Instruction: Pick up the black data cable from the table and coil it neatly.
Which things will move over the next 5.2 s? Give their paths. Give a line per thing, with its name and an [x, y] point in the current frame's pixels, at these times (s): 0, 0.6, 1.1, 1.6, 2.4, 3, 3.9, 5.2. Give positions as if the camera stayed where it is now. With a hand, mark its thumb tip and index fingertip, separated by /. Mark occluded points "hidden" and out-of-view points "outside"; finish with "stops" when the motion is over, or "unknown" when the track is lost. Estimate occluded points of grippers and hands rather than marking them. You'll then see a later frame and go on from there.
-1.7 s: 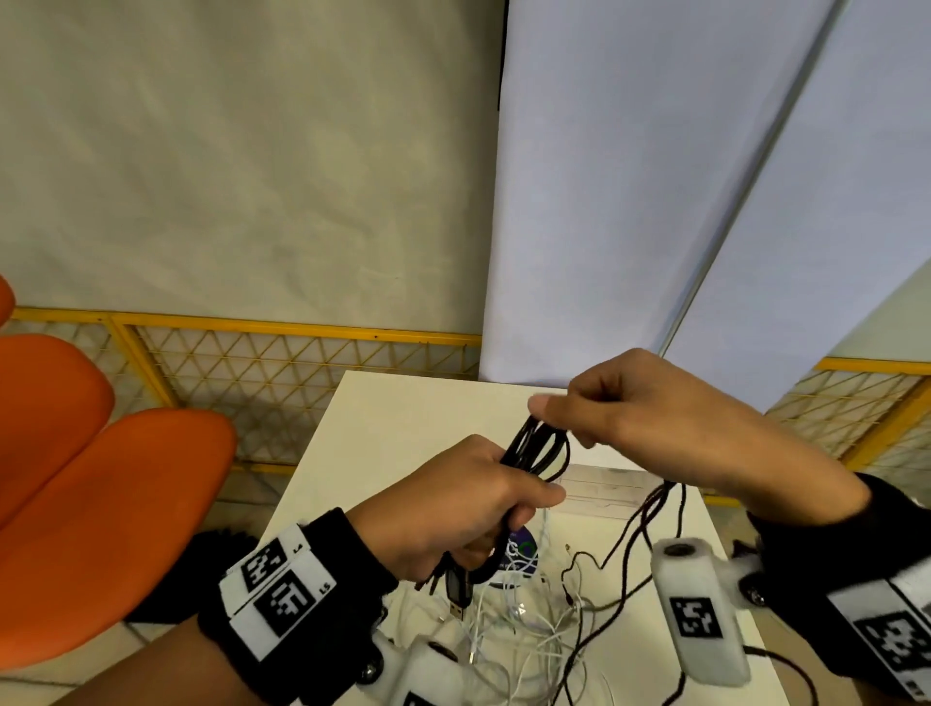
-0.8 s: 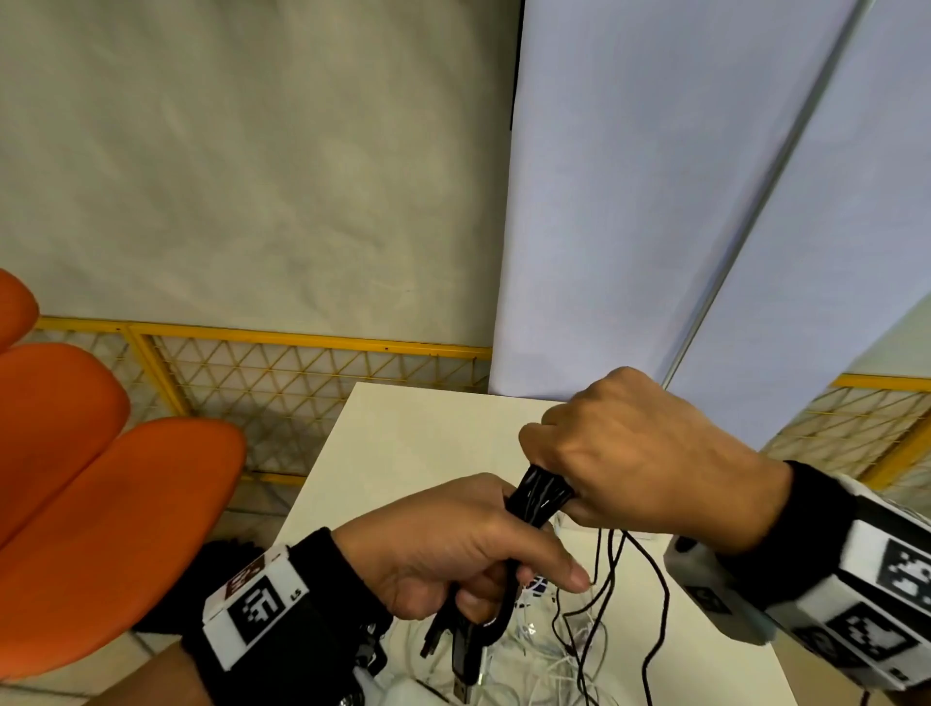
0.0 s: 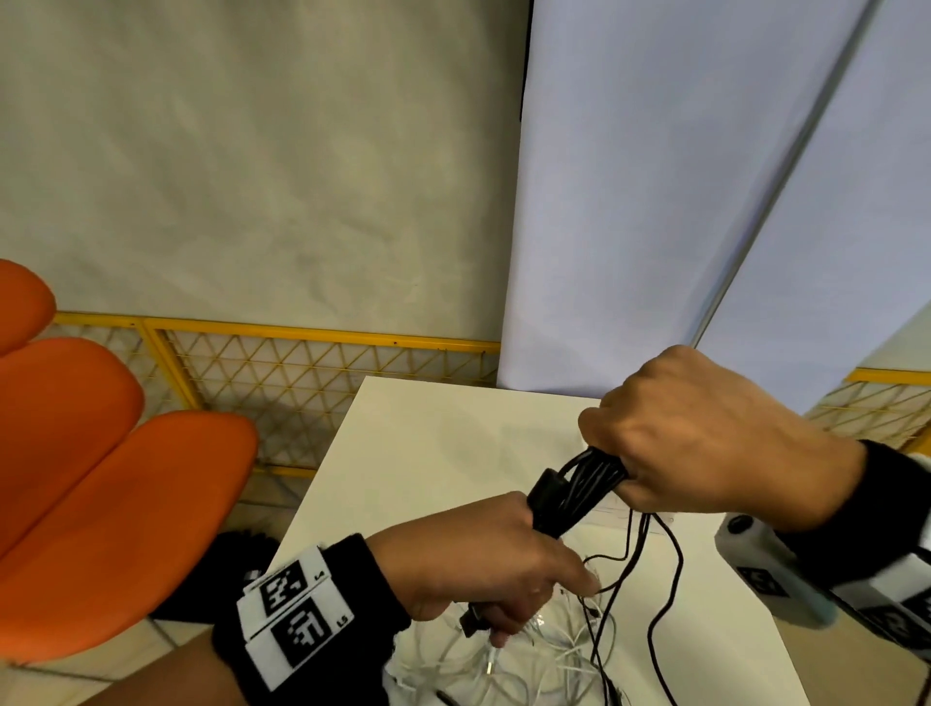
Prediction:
black data cable bundle: [567, 492] [564, 490] [545, 509] [548, 496] [548, 495] [553, 478] [529, 390] [519, 376]
left hand: [594, 594]/[531, 581] [608, 539]/[543, 549] [595, 592]/[525, 572] [562, 581]/[511, 568] [594, 541]/[538, 526] [576, 528]/[539, 520] [546, 408]/[522, 428] [551, 344]/[560, 428]
right hand: [630, 447]/[658, 444] [622, 444]/[650, 445] [580, 473]/[597, 474] [592, 420]/[622, 434] [591, 465]/[604, 463] [587, 482]/[607, 473] [555, 337]/[580, 394] [564, 347]/[565, 432]

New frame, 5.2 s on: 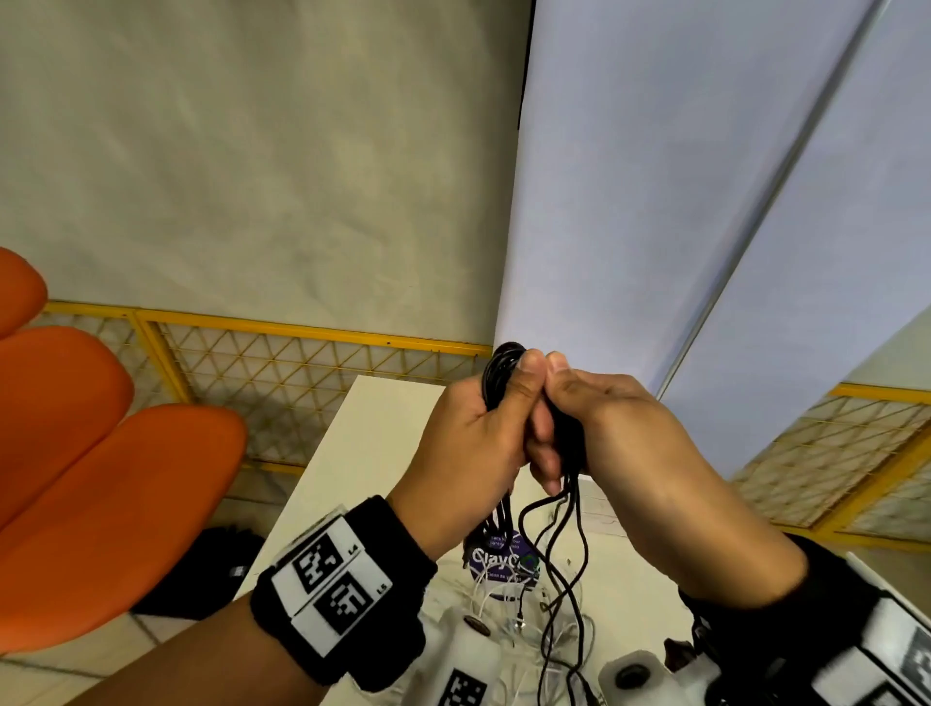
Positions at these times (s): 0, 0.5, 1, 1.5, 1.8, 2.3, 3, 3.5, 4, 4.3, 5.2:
black data cable bundle: [502, 381] [533, 401] [489, 395] [508, 384] [505, 375] [492, 453] [501, 446] [512, 476] [506, 461] [504, 454] [521, 391]
left hand: [533, 352]/[539, 434] [511, 346]/[531, 470] [528, 355]/[516, 448] [571, 382]/[530, 426] [556, 337]/[524, 418] [524, 311]/[488, 382] [553, 317]/[520, 384] [575, 350]/[510, 392] [578, 358]/[518, 393] [552, 327]/[516, 381] [599, 392]/[542, 467]
right hand: [546, 356]/[544, 437] [535, 383]/[543, 478] [511, 413]/[541, 488] [517, 437]/[527, 498] [528, 448]/[535, 506] [505, 469]/[534, 518] [473, 496]/[492, 531] [478, 521]/[482, 546] [486, 518]/[534, 520] [486, 518]/[540, 519] [490, 447]/[509, 464]

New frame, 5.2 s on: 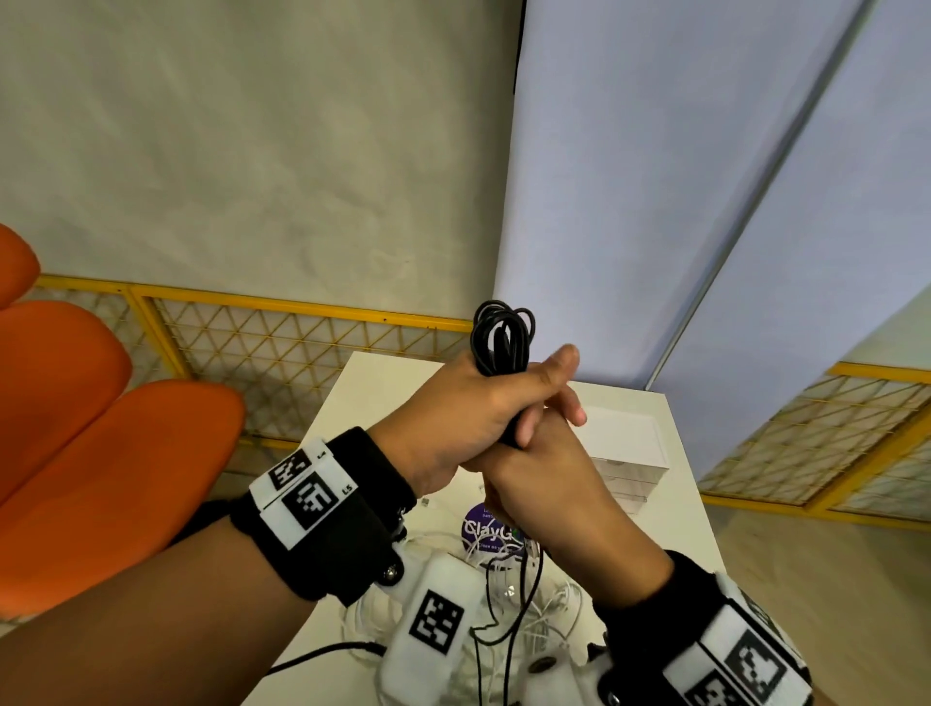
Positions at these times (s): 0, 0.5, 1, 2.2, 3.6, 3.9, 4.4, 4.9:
black data cable bundle: [502, 357] [498, 371] [460, 372] [507, 362] [524, 470] [529, 460] [536, 447] [542, 438]
left hand: [580, 356]/[520, 432] [584, 395]/[563, 446] [509, 294]/[478, 358] [557, 375]/[512, 416] [543, 538]/[503, 526] [551, 535]/[510, 509] [583, 517]/[535, 523] [589, 498]/[556, 506]
right hand: [472, 414]/[490, 431] [474, 428]/[474, 439] [465, 460]/[474, 499] [532, 473]/[599, 516] [557, 512]/[548, 453] [545, 458]/[583, 445] [582, 442]/[600, 441] [580, 438]/[602, 414]

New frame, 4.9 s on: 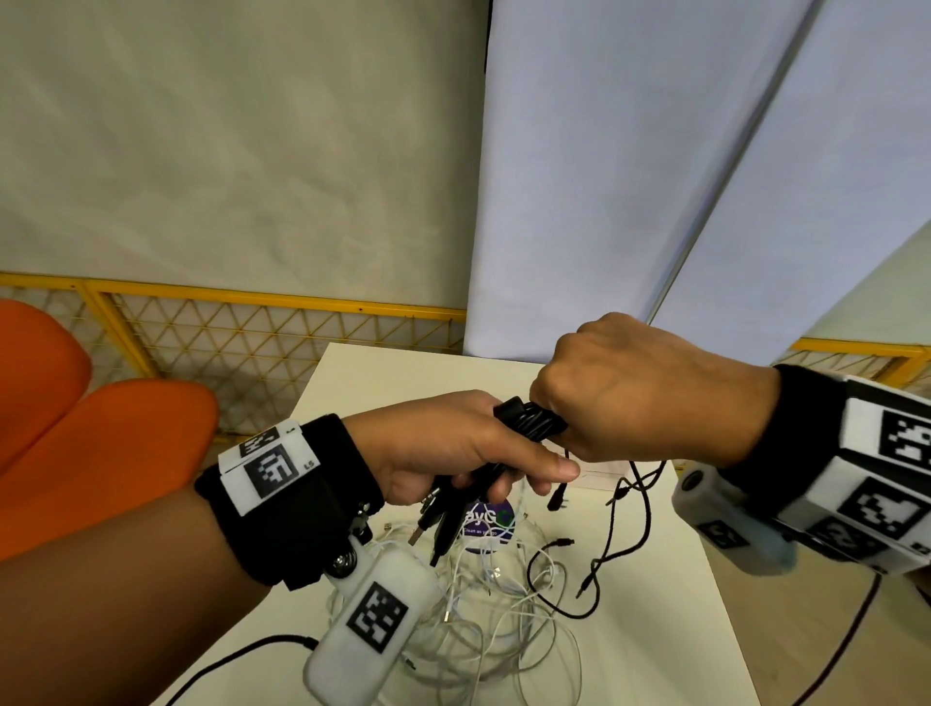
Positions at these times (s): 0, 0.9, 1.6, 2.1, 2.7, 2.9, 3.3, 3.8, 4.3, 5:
black data cable bundle: [524, 421] [534, 419] [507, 477] [534, 431] [512, 383] [498, 380] [496, 388] [496, 389] [510, 400] [481, 413]
left hand: [571, 478]/[539, 487] [556, 484]/[509, 462] [560, 511]/[535, 507] [551, 490]/[510, 471] [543, 431]/[501, 425] [556, 405]/[494, 419] [525, 306]/[514, 391] [510, 301]/[511, 381] [507, 294]/[537, 351] [533, 324]/[538, 397]
right hand: [561, 419]/[582, 394] [550, 415]/[590, 402] [527, 434]/[568, 426] [535, 420]/[573, 411] [543, 407]/[585, 392] [542, 369]/[618, 366] [546, 308]/[552, 362] [546, 347]/[532, 379] [537, 347]/[519, 345] [506, 368]/[509, 384]

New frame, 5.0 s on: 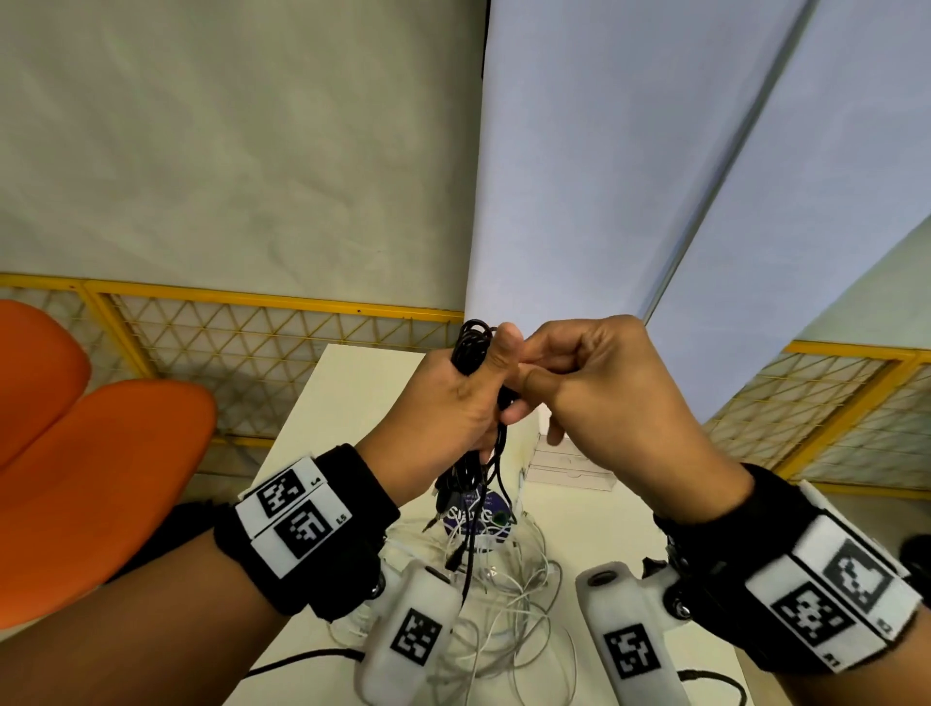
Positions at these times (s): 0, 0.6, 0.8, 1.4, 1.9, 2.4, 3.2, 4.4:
black data cable bundle: [474, 408] [479, 410] [473, 399] [451, 363] [463, 400] [473, 422] [539, 411] [554, 411]
left hand: [524, 321]/[531, 393] [573, 351]/[524, 399] [538, 332]/[505, 376] [488, 244]/[481, 338] [505, 259]/[467, 338] [537, 384]/[497, 376] [570, 430]/[591, 407] [621, 495]/[552, 469]
right hand: [499, 365]/[502, 380] [507, 359]/[507, 407] [499, 379]/[480, 428] [520, 412]/[525, 461] [521, 538]/[524, 581] [562, 483]/[548, 422] [500, 313]/[488, 369] [497, 293]/[602, 326]

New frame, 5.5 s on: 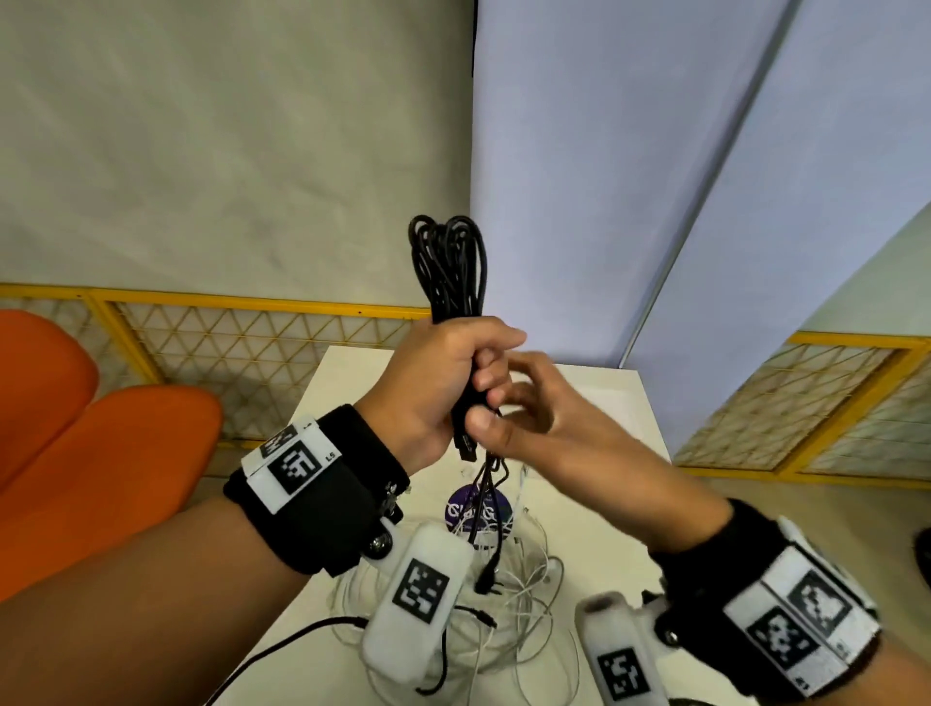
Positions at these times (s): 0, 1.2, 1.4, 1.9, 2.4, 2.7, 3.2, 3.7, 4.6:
black data cable bundle: [461, 342] [430, 356] [417, 341] [479, 377] [465, 404] [504, 449] [509, 490] [509, 498] [521, 501]
left hand: [520, 343]/[480, 365] [481, 331]/[431, 346] [471, 320]/[419, 333] [530, 369]/[487, 384] [530, 414]/[504, 448] [571, 502]/[514, 503] [518, 569]/[497, 562] [507, 569]/[486, 557] [576, 563]/[516, 572]
right hand: [465, 419]/[480, 362] [568, 529]/[589, 601] [564, 591]/[586, 639] [470, 479]/[478, 468] [529, 479]/[562, 520] [556, 485]/[594, 498] [527, 495]/[549, 416] [538, 525]/[496, 448] [562, 476]/[565, 468]

